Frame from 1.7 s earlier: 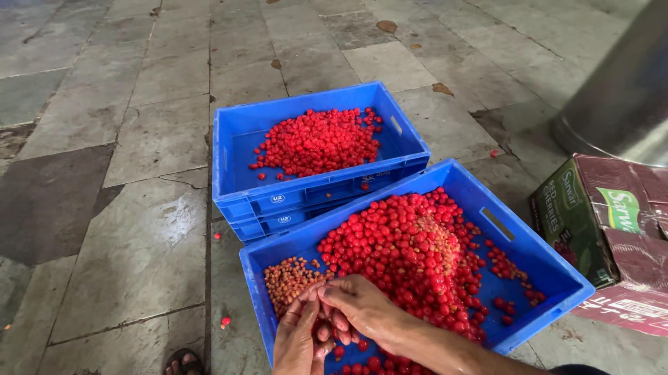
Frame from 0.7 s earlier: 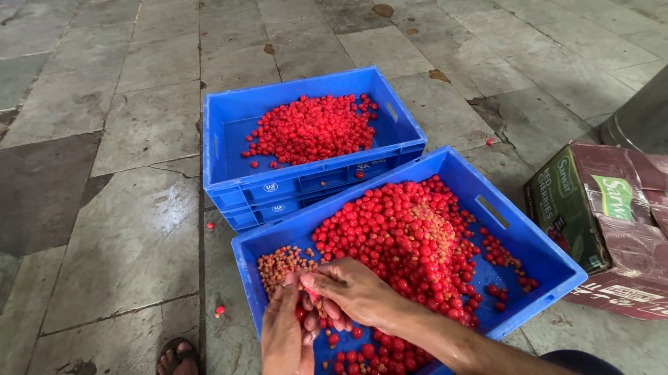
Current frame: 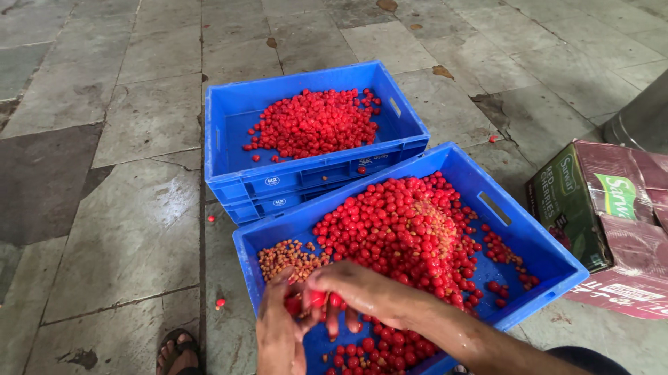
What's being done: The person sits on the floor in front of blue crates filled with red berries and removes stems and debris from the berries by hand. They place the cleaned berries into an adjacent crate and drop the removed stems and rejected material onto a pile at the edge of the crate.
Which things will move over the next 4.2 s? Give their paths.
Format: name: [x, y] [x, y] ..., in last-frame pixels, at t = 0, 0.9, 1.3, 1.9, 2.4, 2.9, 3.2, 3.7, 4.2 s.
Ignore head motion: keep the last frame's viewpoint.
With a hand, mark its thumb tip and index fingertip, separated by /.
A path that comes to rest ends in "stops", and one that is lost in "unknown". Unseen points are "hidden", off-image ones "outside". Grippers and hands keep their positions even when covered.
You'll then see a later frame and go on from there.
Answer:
handful of red berries: [312, 301] [315, 289] [308, 276] [315, 280] [322, 269] [333, 289] [347, 252] hidden hidden
left hand: [279, 283]/[291, 275] [300, 274]/[313, 271] [310, 287]/[311, 259] [304, 278]/[315, 272] [308, 283]/[313, 275] [312, 279]/[317, 268] [298, 279]/[297, 260] [306, 284]/[302, 275] [305, 287]/[301, 280]
right hand: [313, 282]/[314, 305] [312, 267]/[308, 287] [314, 268]/[319, 293] [319, 269]/[308, 285] [318, 278]/[325, 280] [322, 260]/[323, 278] [328, 214]/[324, 225] [332, 324]/[331, 305] [355, 374]/[347, 362]

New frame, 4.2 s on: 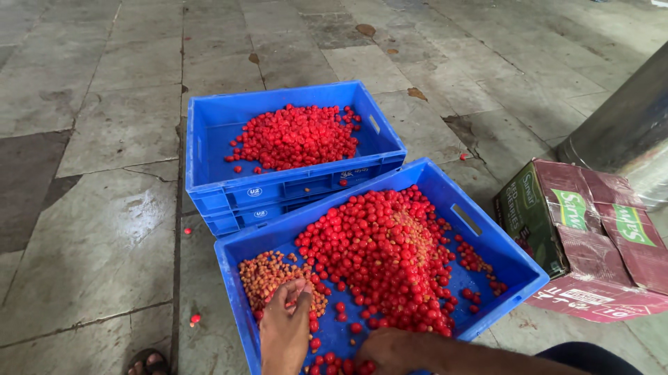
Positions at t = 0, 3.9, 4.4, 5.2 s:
handful of red berries: [365, 367] hidden hidden [241, 313]

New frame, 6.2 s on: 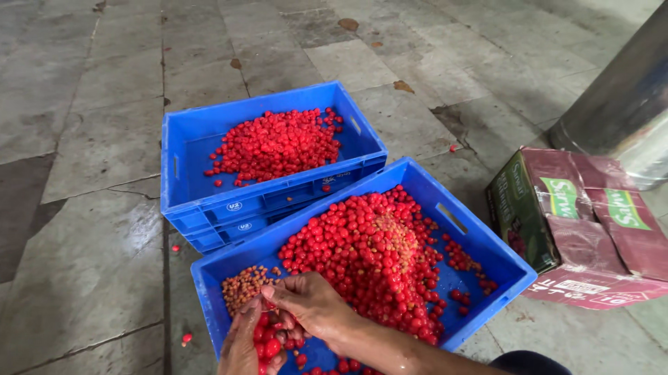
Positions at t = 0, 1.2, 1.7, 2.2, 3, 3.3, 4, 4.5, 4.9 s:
handful of red berries: [268, 339] [252, 360] [255, 352] [248, 348] [253, 359] [260, 352] [248, 355] [256, 353] [255, 349]
left hand: [251, 302]/[267, 297] [243, 320]/[252, 310] [249, 322]/[254, 315] [219, 321]/[240, 308] [243, 322]/[252, 312] [250, 321]/[258, 318] [233, 323]/[245, 310] [249, 320]/[260, 316] [243, 320]/[262, 313]
right hand: [266, 290]/[274, 313] [247, 316]/[256, 341] [257, 313]/[266, 352] [257, 304]/[256, 327] [248, 318]/[251, 339] [252, 312]/[252, 327] [247, 316]/[259, 336] [247, 311]/[253, 341] [250, 311]/[252, 339]

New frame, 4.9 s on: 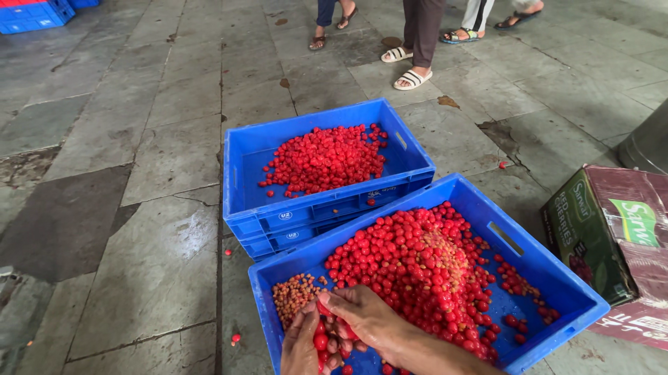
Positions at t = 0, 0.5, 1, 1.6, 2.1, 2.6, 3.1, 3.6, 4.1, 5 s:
handful of red berries: [325, 335] [334, 327] [320, 330] [323, 335] [335, 328] [322, 332] [329, 327] [342, 320] [330, 327] [324, 331]
left hand: [310, 306]/[327, 302] [303, 307]/[311, 294] [300, 296]/[316, 284] [315, 302]/[323, 296] [318, 303]/[320, 303] [306, 294]/[320, 279] [321, 294]/[333, 283] [312, 287]/[319, 276] [309, 290]/[318, 281] [307, 288]/[327, 269]
right hand: [324, 294]/[325, 323] [334, 297]/[329, 323] [317, 300]/[323, 320] [317, 299]/[325, 324] [325, 299]/[321, 319] [316, 298]/[319, 310] [313, 298]/[312, 319] [322, 283]/[321, 309] [305, 306]/[303, 317] [306, 301]/[304, 315]

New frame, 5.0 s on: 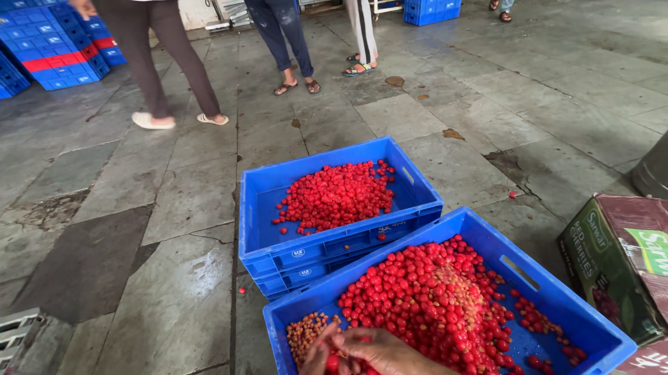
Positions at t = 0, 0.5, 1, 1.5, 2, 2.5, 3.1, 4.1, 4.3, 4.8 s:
handful of red berries: [344, 365] [352, 361] [353, 363] [337, 371] [353, 359] [329, 366] [346, 355] [332, 365] [341, 367] [344, 363]
left hand: [326, 320]/[345, 300] [336, 328]/[344, 317] [317, 333]/[329, 321] [310, 328]/[322, 317] [329, 322]/[340, 312] [313, 315]/[330, 300] [337, 323]/[331, 309] [306, 332]/[314, 302] [338, 347]/[328, 302] [333, 322]/[337, 315]
right hand: [326, 332]/[325, 347] [323, 334]/[322, 355] [331, 326]/[319, 356] [322, 343]/[321, 358] [331, 330]/[326, 351] [315, 352]/[314, 360] [325, 330]/[316, 347] [311, 338]/[314, 359] [317, 338]/[316, 355] [319, 337]/[313, 350]

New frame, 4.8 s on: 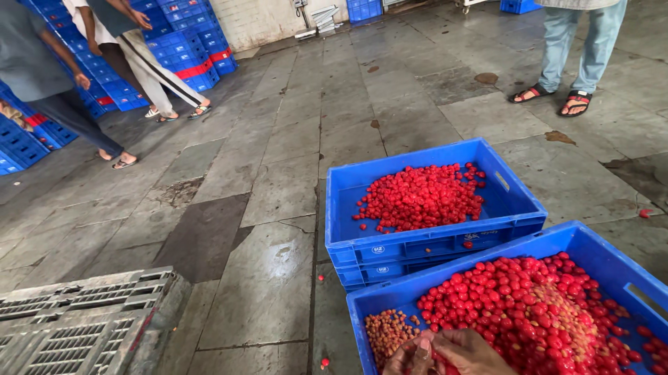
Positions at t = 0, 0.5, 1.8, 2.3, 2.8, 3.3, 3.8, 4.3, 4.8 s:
handful of red berries: [443, 363] [444, 352] [437, 359] [435, 353] [441, 369] [447, 146] hidden hidden hidden
left hand: [433, 317]/[435, 311] [395, 317]/[398, 312] [429, 300]/[419, 279] [435, 308]/[445, 302] [411, 330]/[425, 328] [408, 321]/[406, 312] [400, 340]/[398, 333] [403, 339]/[399, 330] [412, 344]/[442, 333]
right hand: [416, 331]/[406, 342] [422, 311]/[420, 337] [420, 334]/[421, 355] [426, 333]/[424, 351] [419, 338]/[404, 338] [401, 131]/[414, 104] outside outside [462, 325]/[450, 329]

